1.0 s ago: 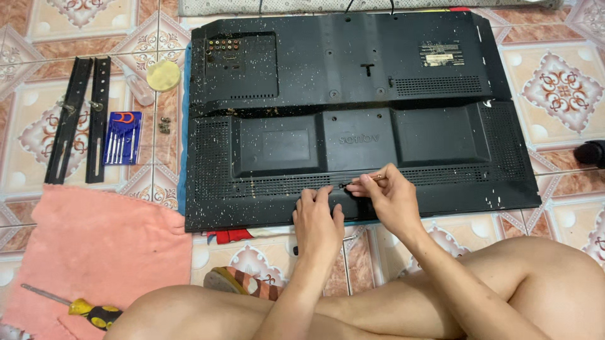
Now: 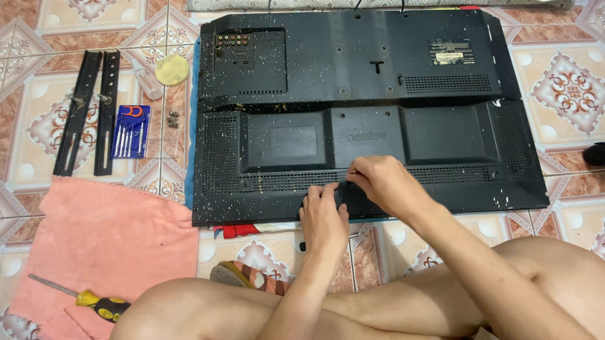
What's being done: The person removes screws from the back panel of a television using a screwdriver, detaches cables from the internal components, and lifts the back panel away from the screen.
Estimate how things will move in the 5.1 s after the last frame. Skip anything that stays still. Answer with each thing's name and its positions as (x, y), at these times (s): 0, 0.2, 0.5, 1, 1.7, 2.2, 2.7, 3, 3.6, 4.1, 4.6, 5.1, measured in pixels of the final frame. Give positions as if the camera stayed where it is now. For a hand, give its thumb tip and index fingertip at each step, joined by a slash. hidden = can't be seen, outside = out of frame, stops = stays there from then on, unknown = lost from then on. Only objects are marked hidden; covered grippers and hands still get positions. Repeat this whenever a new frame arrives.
small metal precision screwdriver: (352, 173) (348, 175) (343, 177) (348, 172) (352, 171) (354, 170) (360, 168) (358, 170) (355, 171) (353, 172) (358, 180) (380, 167)
right hand: (356, 174)/(360, 173) (365, 178)/(362, 183) (357, 182)/(359, 186) (361, 181)/(366, 187) (362, 178)/(357, 178) (365, 172)/(358, 174) (368, 174)/(359, 171) (365, 175)/(358, 174) (363, 181)/(362, 185) (361, 180)/(362, 184) (373, 181)/(364, 185) (376, 169)/(369, 171)

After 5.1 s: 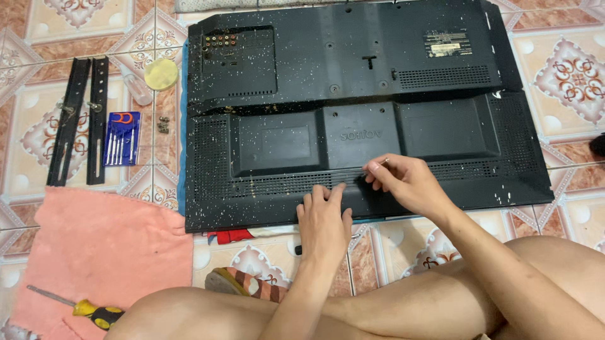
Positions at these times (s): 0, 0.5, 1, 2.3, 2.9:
small metal precision screwdriver: (375, 168) (357, 177) (358, 180) hidden (353, 184)
left hand: (349, 216)/(342, 191) (351, 213)/(340, 187) (343, 211)/(329, 189) stops
right hand: (371, 170)/(364, 172) (357, 181)/(350, 182) (360, 180)/(350, 180) (342, 183)/(347, 189) (353, 190)/(347, 192)

